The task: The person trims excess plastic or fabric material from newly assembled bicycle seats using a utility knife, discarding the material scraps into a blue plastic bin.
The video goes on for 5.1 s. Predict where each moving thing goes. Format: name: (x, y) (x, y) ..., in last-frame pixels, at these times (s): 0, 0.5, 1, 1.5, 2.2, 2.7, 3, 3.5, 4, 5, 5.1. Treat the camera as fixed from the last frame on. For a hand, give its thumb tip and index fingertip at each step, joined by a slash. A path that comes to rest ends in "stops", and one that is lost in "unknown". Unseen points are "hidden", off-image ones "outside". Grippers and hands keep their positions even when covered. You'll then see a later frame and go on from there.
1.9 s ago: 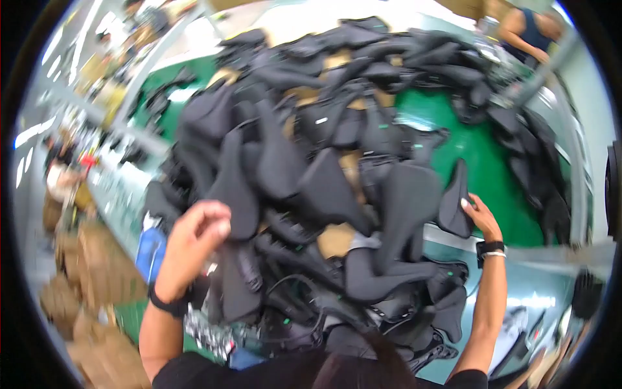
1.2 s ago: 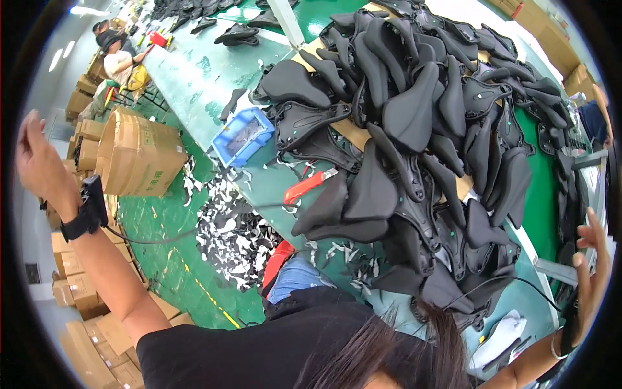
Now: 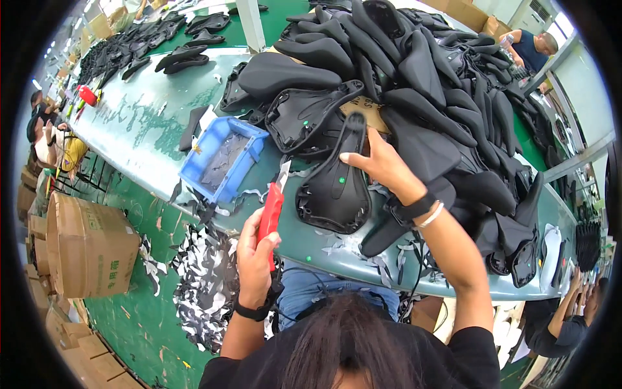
red utility knife: (272, 209) (393, 218) (444, 246) (397, 246) (397, 275) (434, 215) (429, 209) (384, 260) (393, 268) (382, 257) (380, 258)
black bicycle seat: (336, 185) (341, 196) (321, 227) (336, 235) (334, 232) (328, 213) (328, 216) (336, 229) (336, 225) (315, 247) (316, 247)
left hand: (276, 235)/(268, 209) (312, 223)/(287, 196) (295, 195)/(304, 183) (326, 269)/(326, 240) (320, 262)/(324, 240) (382, 231)/(370, 216) (386, 269)/(379, 259) (318, 260)/(321, 232) (317, 260)/(321, 232) (336, 259)/(333, 221) (337, 259)/(331, 223)
right hand: (346, 158)/(358, 135) (380, 230)/(377, 217) (428, 254)/(435, 234) (384, 261)/(398, 238) (398, 293)/(385, 264) (397, 246)/(413, 218) (395, 242)/(411, 214) (376, 275)/(373, 246) (401, 278)/(370, 260) (378, 268)/(384, 237) (381, 271)/(380, 241)

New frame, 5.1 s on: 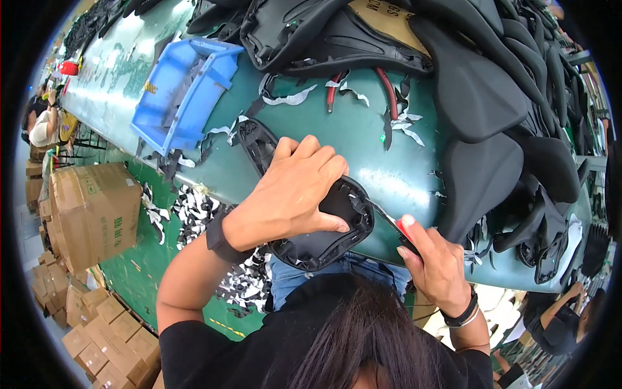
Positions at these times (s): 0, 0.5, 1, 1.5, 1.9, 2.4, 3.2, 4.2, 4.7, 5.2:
red utility knife: (401, 230) (405, 224) (396, 253) (397, 192) (360, 179) (382, 185) (402, 218) (423, 233) (374, 209) (378, 262)
black bicycle seat: (313, 209) (312, 210) (309, 211) (308, 215) (311, 211) (310, 215) (310, 208) (319, 201) (295, 206) (311, 223)
left hand: (343, 227)/(338, 174) (341, 226)/(341, 176) (345, 221)/(343, 178) (345, 224)/(329, 190) (334, 209)/(325, 198) (356, 212)/(345, 203) (349, 219)/(345, 218) (304, 208)/(291, 169) (288, 229)/(278, 205) (309, 251)/(282, 227)
right hand: (401, 251)/(407, 212) (411, 243)/(386, 211) (392, 268)/(404, 233) (366, 222)/(382, 183) (357, 202)/(366, 158) (372, 217)/(378, 182) (413, 237)/(399, 198) (414, 256)/(426, 217) (377, 233)/(382, 191) (373, 281)/(389, 238)

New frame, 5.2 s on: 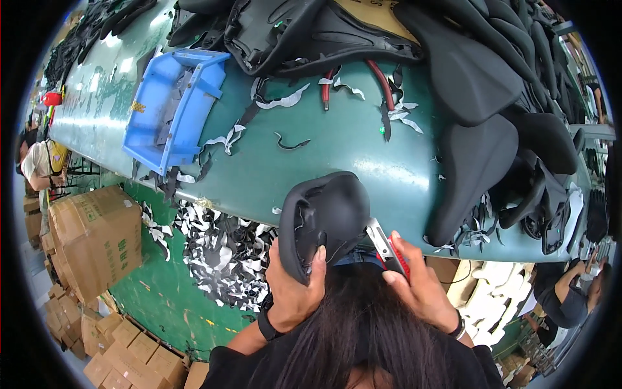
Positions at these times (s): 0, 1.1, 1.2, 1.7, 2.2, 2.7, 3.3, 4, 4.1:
red utility knife: (391, 253) (394, 113) (403, 122) (431, 194) (417, 187) (424, 180) (444, 216) (417, 267) (421, 266)
black bicycle seat: (321, 224) (375, 217) (375, 207) (370, 202) (340, 223) (96, 6) hidden hidden hidden
black bicycle seat: (269, 31) (269, 31) (269, 31) (269, 31) (269, 31) (286, 3) (336, 194) (345, 194) (343, 197)
left hand: (322, 251)/(291, 231) (380, 185)/(370, 165) (383, 166)/(373, 155) (379, 149)/(370, 166) (328, 190)/(311, 172) (318, 55)/(278, 15) (309, 235)/(328, 218) (338, 243)/(339, 211) (338, 242)/(337, 205)
right hand: (388, 273)/(399, 228) (386, 150)/(390, 109) (392, 163)/(403, 115) (430, 222)/(421, 183) (389, 214)/(411, 172) (399, 197)/(412, 170) (441, 230)/(448, 197) (422, 282)/(420, 248) (423, 278)/(423, 244)

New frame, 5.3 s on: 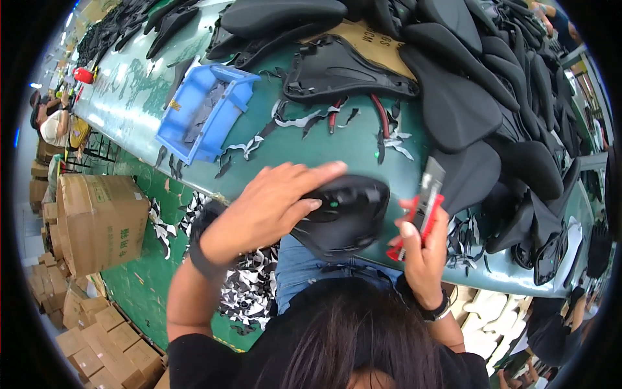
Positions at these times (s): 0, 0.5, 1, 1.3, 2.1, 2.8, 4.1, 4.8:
red utility knife: (421, 212) (400, 221) (386, 212) (394, 228) (393, 226) (420, 235) (400, 222) (428, 223)
black bicycle seat: (335, 212) (313, 191) (310, 188) (312, 184) (314, 191) (323, 199) (151, 10) hidden
black bicycle seat: (277, 15) (277, 15) hidden hidden hidden hidden (273, 10) (336, 201)
left hand: (315, 200)/(335, 160) (354, 191)/(337, 199) (345, 206)/(340, 211) (334, 211)/(322, 223) (344, 207)/(328, 224) (309, 202)/(308, 165) outside/(245, 1) (288, 206)/(309, 184)
right hand: (402, 226)/(413, 204) (389, 231)/(395, 211) (391, 233)/(370, 195) (399, 248)/(385, 212) (397, 247)/(380, 210) (405, 253)/(422, 217) (394, 227)/(412, 196) (420, 238)/(429, 209)

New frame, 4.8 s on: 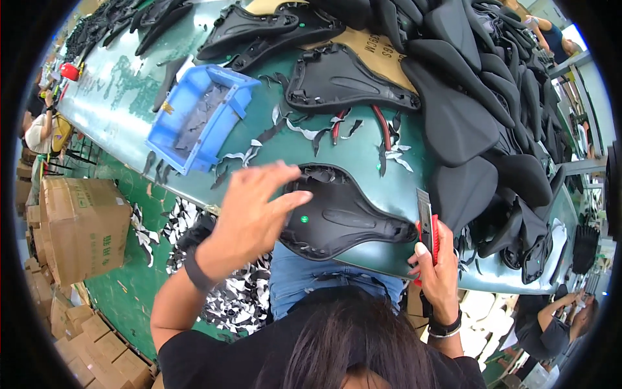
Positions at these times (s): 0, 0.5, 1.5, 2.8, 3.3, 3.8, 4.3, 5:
red utility knife: (427, 233) (389, 229) (412, 263) (401, 244) (396, 255) (412, 256) (385, 239) (377, 237)
black bicycle seat: (335, 214) (334, 207) (339, 206) (329, 212) (328, 214) (340, 228) (306, 223) (311, 224)
left hand: (289, 221)/(312, 199) (321, 254)/(335, 211) (326, 250)/(326, 196) (368, 227)/(360, 227) (362, 234)/(356, 235) (349, 214)/(368, 167) (302, 239)/(283, 213) (307, 243)/(290, 223)
right hand: (419, 249)/(427, 220) (396, 251)/(382, 216) (425, 277)/(396, 253) (394, 256)/(411, 220) (392, 273)/(392, 243) (404, 271)/(419, 242) (381, 255)/(388, 220) (374, 260)/(381, 222)

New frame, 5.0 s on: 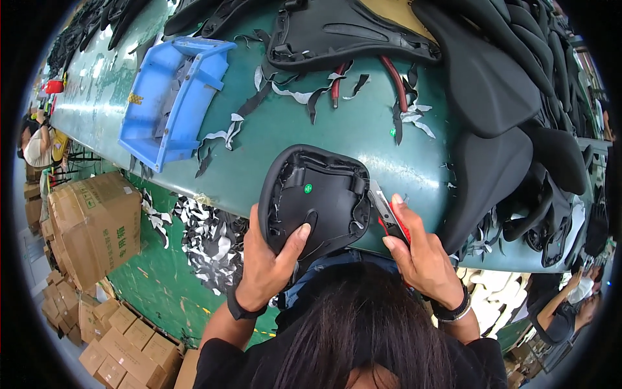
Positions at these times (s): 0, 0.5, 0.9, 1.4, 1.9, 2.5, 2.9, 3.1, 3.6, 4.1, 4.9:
red utility knife: (391, 217) (399, 192) (412, 170) (426, 163) (414, 193) (454, 185) (468, 189) (433, 203) (395, 197) (437, 251) (465, 239)
black bicycle seat: (313, 204) (337, 223) (331, 192) (357, 197) (355, 179) outside outside hidden hidden hidden hidden
black bicycle seat: (192, 4) (192, 4) (192, 4) (192, 4) (192, 4) outside outside (336, 187) (342, 181) (354, 181) (355, 185)
left hand: (309, 228)/(288, 205) (328, 248)/(300, 228) (334, 234)/(343, 230) (368, 143)/(357, 154) (333, 155)/(303, 148) (209, 7)/outside (220, 38)/outside (329, 243)/(357, 227) (346, 238)/(344, 199) (343, 234)/(342, 178) (363, 241)/(351, 195)
right hand: (388, 243)/(396, 199) (379, 214)/(420, 161) (379, 197)/(392, 147) (419, 191)/(429, 131) (405, 209)/(423, 172) (421, 204)/(449, 166) (454, 192)/(468, 162) (426, 223)/(439, 188) (403, 229)/(400, 189) (428, 265)/(434, 230) (430, 266)/(465, 217)

